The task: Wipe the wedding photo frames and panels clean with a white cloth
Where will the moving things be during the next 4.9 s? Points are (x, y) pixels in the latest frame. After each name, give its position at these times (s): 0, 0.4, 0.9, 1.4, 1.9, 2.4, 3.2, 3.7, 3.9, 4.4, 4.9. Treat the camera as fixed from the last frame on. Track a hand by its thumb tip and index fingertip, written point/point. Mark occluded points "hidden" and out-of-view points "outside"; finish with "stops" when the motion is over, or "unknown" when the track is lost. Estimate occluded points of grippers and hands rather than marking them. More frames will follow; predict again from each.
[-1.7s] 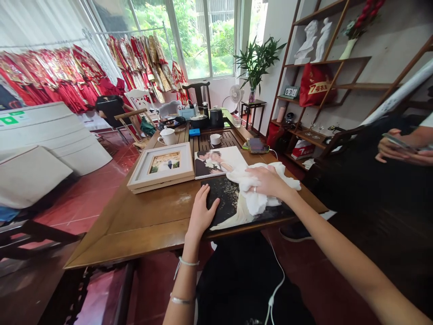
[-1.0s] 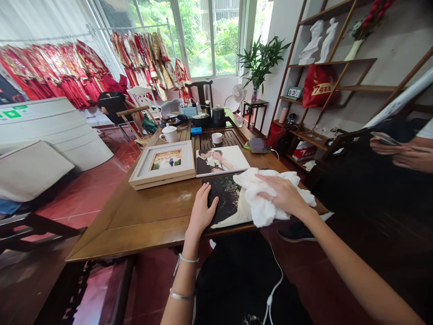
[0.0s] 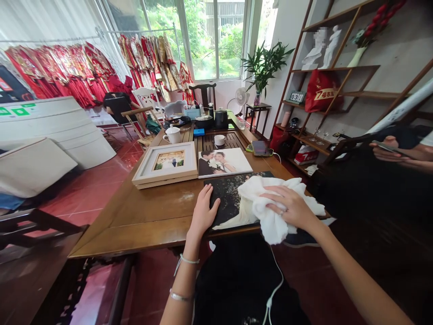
white cloth: (276, 203) (272, 181) (279, 193) (275, 195) (267, 183) (279, 203) (266, 210) (255, 185) (250, 195) (268, 197) (248, 195)
right hand: (267, 203)/(260, 198) (261, 176)/(257, 173) (269, 194)/(263, 188) (265, 192)/(259, 188) (255, 181)/(251, 176) (266, 203)/(258, 196) (254, 213)/(246, 203) (237, 183)/(234, 176) (235, 199)/(231, 189) (253, 198)/(247, 190) (232, 198)/(229, 188)

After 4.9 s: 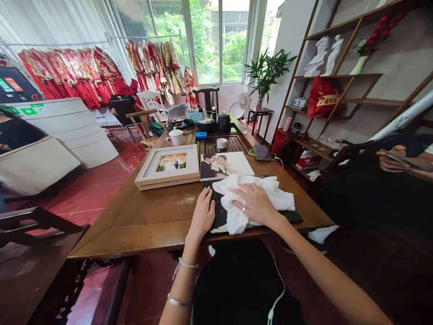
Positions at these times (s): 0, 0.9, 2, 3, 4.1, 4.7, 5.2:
white cloth: (250, 200) (238, 188) (238, 195) (279, 210) (289, 219) (274, 186) (277, 211)
right hand: (234, 202)/(231, 192) (225, 190)/(219, 176) (223, 199)/(213, 192) (266, 210)/(251, 201) (278, 220)/(261, 211) (260, 183)/(252, 177) (269, 216)/(253, 208)

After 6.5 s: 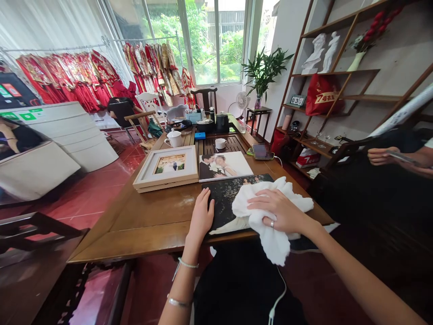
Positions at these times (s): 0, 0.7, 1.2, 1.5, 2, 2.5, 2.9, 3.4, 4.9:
white cloth: (272, 212) (264, 197) (272, 206) (262, 187) (271, 215) (264, 188) (259, 202) (267, 205) (263, 195)
right hand: (265, 217)/(248, 210) (254, 201)/(242, 195) (265, 210)/(250, 204) (251, 187)/(243, 183) (262, 223)/(246, 216) (252, 187)/(243, 183) (250, 208)/(237, 203) (258, 206)/(252, 185) (248, 194)/(245, 182)

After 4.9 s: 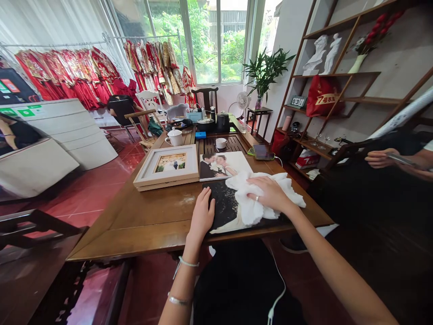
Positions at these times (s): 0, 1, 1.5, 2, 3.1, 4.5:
white cloth: (263, 195) (263, 210) (239, 190) (235, 196) (241, 220) (281, 212)
right hand: (248, 194)/(245, 182) (254, 215)/(249, 193) (224, 192)/(224, 179) (223, 201)/(213, 194) (235, 236)/(221, 232) (268, 211)/(259, 202)

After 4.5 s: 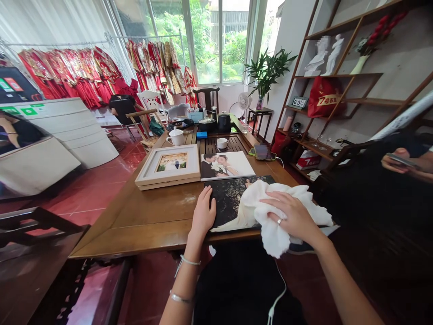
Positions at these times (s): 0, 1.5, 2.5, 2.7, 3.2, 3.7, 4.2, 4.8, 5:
white cloth: (282, 212) (282, 213) (274, 215) (280, 209) (272, 184) (269, 215) (262, 189) (255, 217) (262, 214)
right hand: (269, 211)/(260, 202) (267, 213)/(257, 203) (262, 219)/(250, 206) (266, 210)/(257, 198) (255, 181)/(251, 174) (257, 220)/(245, 209) (249, 189)/(243, 181) (245, 227)/(232, 215) (253, 221)/(241, 210)

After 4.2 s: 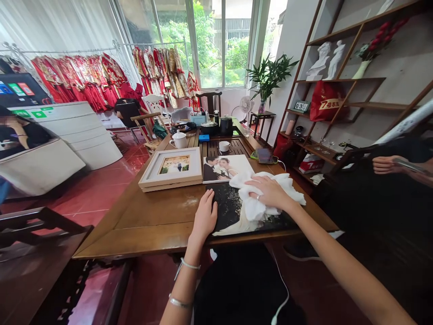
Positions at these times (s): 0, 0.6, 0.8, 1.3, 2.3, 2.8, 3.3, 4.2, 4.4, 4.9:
white cloth: (264, 192) (257, 221) (264, 218) (253, 194) (241, 197) (245, 218) (242, 203) (239, 201) (241, 211) (278, 215)
right hand: (251, 193)/(245, 185) (247, 231)/(234, 218) (255, 225)/(243, 213) (237, 196)/(232, 187) (225, 201)/(221, 192) (231, 226)/(223, 215) (227, 210)/(220, 200) (223, 210)/(217, 202) (228, 225)/(219, 217) (267, 221)/(253, 211)

